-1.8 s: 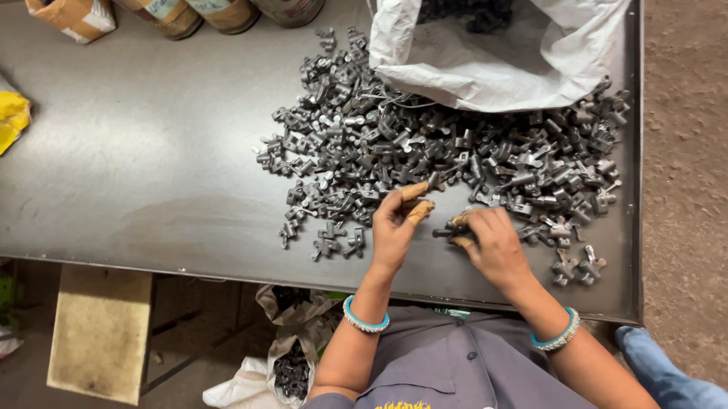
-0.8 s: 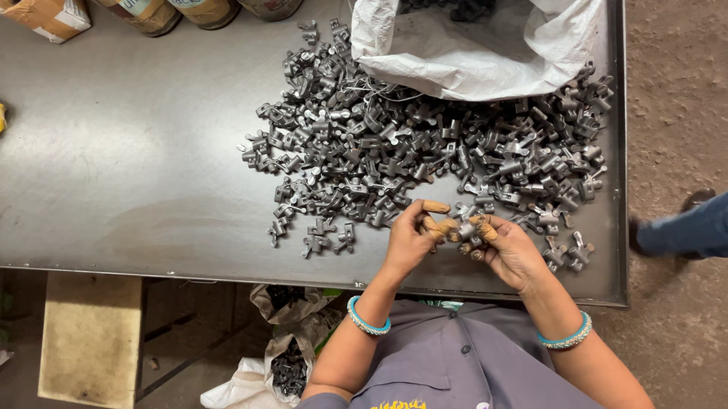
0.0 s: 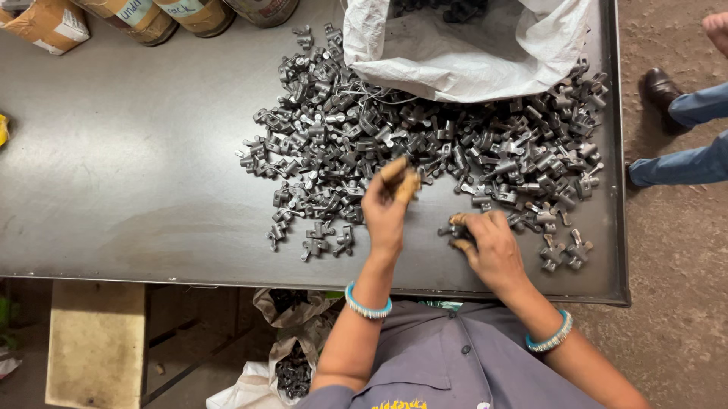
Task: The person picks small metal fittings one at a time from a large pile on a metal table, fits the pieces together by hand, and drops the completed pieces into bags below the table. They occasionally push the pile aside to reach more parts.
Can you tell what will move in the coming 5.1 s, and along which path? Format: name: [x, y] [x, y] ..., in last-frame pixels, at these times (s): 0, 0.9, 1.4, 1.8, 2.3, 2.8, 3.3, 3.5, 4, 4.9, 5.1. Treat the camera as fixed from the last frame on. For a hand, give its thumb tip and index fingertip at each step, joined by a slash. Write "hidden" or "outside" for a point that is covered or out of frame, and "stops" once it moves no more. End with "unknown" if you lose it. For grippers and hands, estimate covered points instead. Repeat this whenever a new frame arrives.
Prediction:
small gray metal fitting: [453, 231] [482, 231] hidden hidden hidden hidden hidden hidden hidden hidden hidden
small gray metal fitting: hidden hidden [489, 212] [463, 227] [466, 235] [435, 162] hidden hidden hidden hidden hidden
small gray metal fitting: hidden hidden hidden hidden hidden [499, 216] [480, 230] [474, 234] [506, 247] [487, 247] [484, 250]
left hand: [412, 181]/[403, 161] [464, 231]/[469, 218] [444, 133]/[439, 107] [434, 207]/[431, 183] [442, 240]/[449, 217] [436, 165]/[437, 151] [473, 176]/[477, 151] [443, 163]/[444, 149] [491, 142]/[487, 122] [480, 232]/[486, 220] [472, 235]/[477, 229]
right hand: [455, 242]/[456, 218] [497, 224]/[484, 221] [482, 234]/[493, 210] [468, 241]/[476, 222] [483, 231]/[477, 227] [498, 222]/[501, 208] [496, 244]/[496, 228] [482, 252]/[489, 233] [507, 262]/[524, 243] [489, 262]/[513, 237] [488, 266]/[508, 241]

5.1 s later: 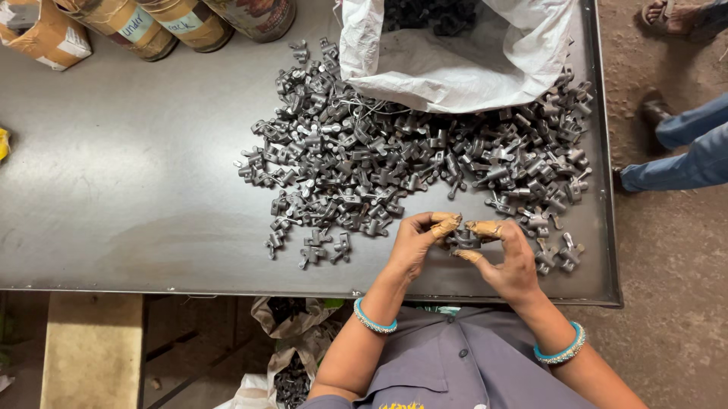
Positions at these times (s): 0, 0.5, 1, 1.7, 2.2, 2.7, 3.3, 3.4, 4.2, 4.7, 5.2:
small gray metal fitting: [463, 237] [382, 226] [173, 314] hidden hidden hidden hidden hidden hidden hidden hidden
small gray metal fitting: hidden hidden [423, 201] [397, 261] [432, 253] [449, 257] hidden hidden hidden hidden hidden
small gray metal fitting: hidden hidden hidden hidden hidden hidden [446, 242] [446, 239] [459, 251] hidden hidden
small gray metal fitting: hidden hidden hidden hidden hidden hidden hidden hidden hidden [443, 206] [429, 218]
left hand: [451, 224]/[456, 219] [367, 220]/[374, 211] [150, 320]/[150, 315] [165, 349]/[167, 349] [374, 257]/[364, 236] [429, 264]/[435, 245] [422, 190]/[419, 158] [425, 207]/[425, 181] [444, 250]/[448, 241] [442, 211]/[440, 193] [420, 224]/[421, 216]
right hand: [467, 253]/[484, 227] [463, 196]/[486, 168] [440, 210]/[436, 198] [409, 274]/[405, 250] [445, 252]/[440, 244] [464, 255]/[452, 254] [452, 251]/[450, 234] [452, 252]/[452, 238] [469, 242]/[465, 232] [453, 249]/[454, 230] [444, 259]/[457, 240]

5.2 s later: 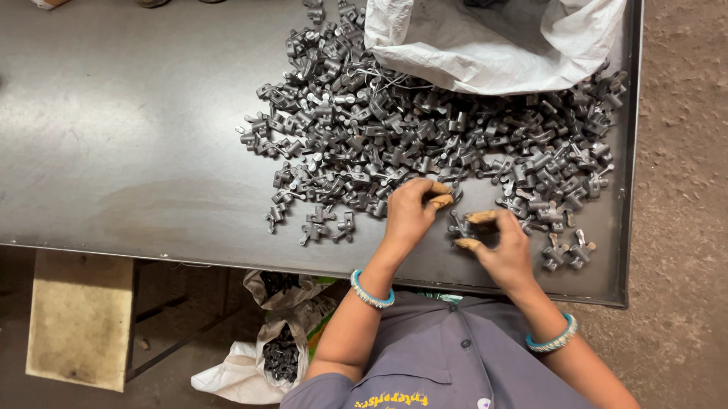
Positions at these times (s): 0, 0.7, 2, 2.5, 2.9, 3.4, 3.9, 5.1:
small gray metal fitting: [452, 193] [450, 222] hidden hidden hidden hidden hidden hidden
small gray metal fitting: hidden hidden hidden [449, 201] [468, 217] [464, 221] [488, 114] hidden
small gray metal fitting: hidden hidden hidden hidden [447, 201] [447, 201] [447, 201] [463, 213]
left hand: [441, 199]/[443, 190] [430, 220]/[432, 212] [433, 211]/[436, 210] [427, 211]/[427, 199] [446, 219]/[446, 211] [436, 211]/[440, 209] [432, 227]/[422, 217] [440, 218]/[439, 207]
right hand: [462, 238]/[478, 219] [479, 219]/[479, 210] [477, 160]/[496, 129] [468, 202]/[464, 189] [485, 219]/[492, 205] [487, 212]/[475, 209] [487, 176]/[498, 148] [482, 200]/[468, 197]

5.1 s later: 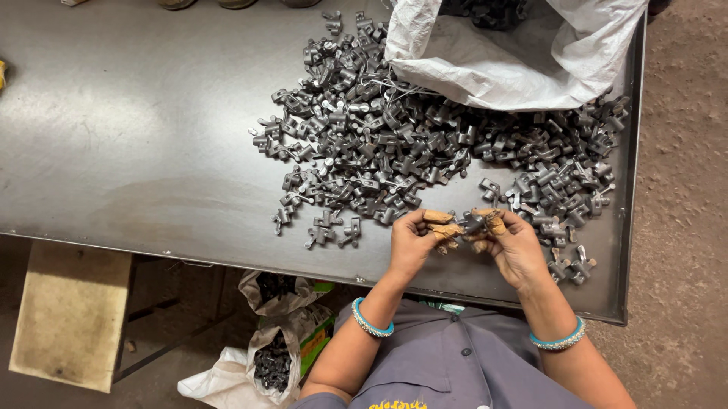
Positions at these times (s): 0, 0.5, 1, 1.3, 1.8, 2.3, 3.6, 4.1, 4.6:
small gray metal fitting: [472, 225] [493, 125] hidden hidden hidden hidden hidden hidden hidden
small gray metal fitting: [462, 238] [462, 238] [462, 230] [471, 233] [463, 212] [458, 219] [460, 221] [456, 233] [459, 230]
left hand: [449, 229]/[449, 218] [436, 227]/[429, 216] [439, 220]/[443, 200] [453, 228]/[455, 215] [423, 223]/[416, 206] [461, 241]/[448, 225] [453, 237]/[441, 218] [443, 244]/[450, 226] [446, 240]/[446, 230]
right hand: [492, 213]/[477, 210] [516, 184]/[529, 153] [470, 235]/[477, 220] [488, 224]/[472, 224] [479, 205]/[470, 204] [474, 221]/[477, 208] [467, 230]/[469, 207] [461, 236]/[460, 216] [465, 235]/[463, 217]

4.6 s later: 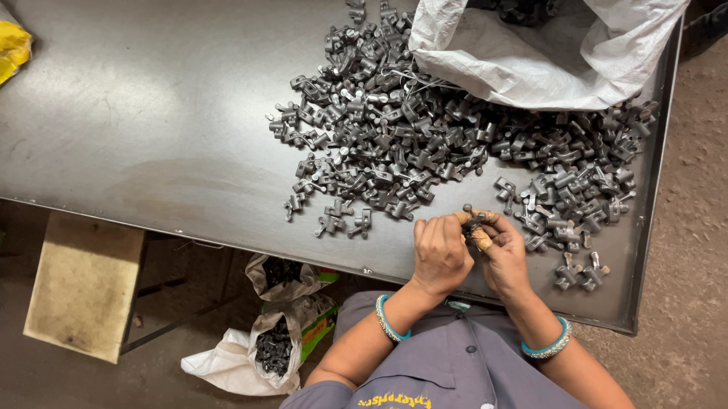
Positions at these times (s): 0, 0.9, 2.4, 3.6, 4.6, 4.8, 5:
small gray metal fitting: [471, 225] [461, 231] [451, 231] [458, 229] [470, 236] [472, 237] [478, 229]
left hand: [456, 235]/[457, 225] [439, 237]/[445, 220] [428, 236]/[435, 223] [431, 236]/[438, 221] [453, 236]/[454, 226] [446, 224]/[459, 224] [427, 208]/[459, 224]
right hand: [476, 232]/[475, 214] [477, 231]/[473, 216] [462, 233]/[471, 215] [482, 239]/[493, 220] [487, 255]/[489, 226] [489, 244]/[491, 227] [497, 231]/[496, 221]

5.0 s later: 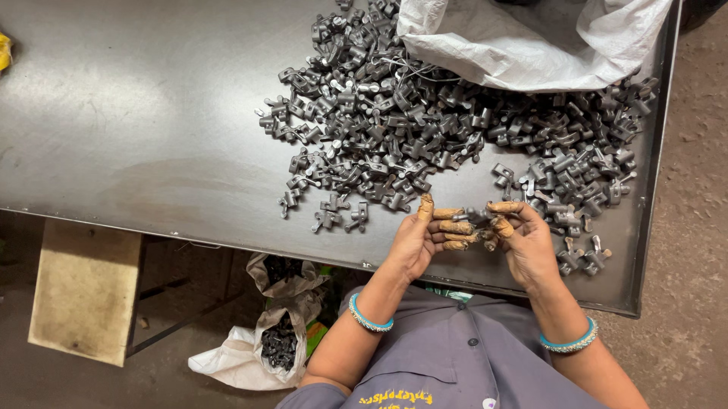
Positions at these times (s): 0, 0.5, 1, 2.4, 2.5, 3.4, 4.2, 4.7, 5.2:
small gray metal fitting: hidden hidden [504, 184] [465, 195] [466, 198] [487, 234] [464, 195] [502, 201] [514, 174]
small gray metal fitting: hidden hidden hidden [396, 198] [396, 198] [447, 214] [432, 205] [465, 205] [466, 203]
left hand: [425, 199]/[458, 214] [463, 213]/[460, 209] [460, 159]/[460, 138] [403, 214]/[364, 158] [407, 214]/[365, 160] [451, 231]/[434, 190] [435, 222]/[420, 199] [451, 224]/[452, 203] [443, 219]/[438, 203]
right hand: [497, 219]/[496, 208] [498, 215]/[496, 208] [503, 193]/[510, 169] [485, 198]/[487, 186] [482, 202]/[489, 192] [498, 237]/[508, 227] [456, 203]/[466, 182] [525, 197]/[509, 192] [517, 173]/[524, 144]

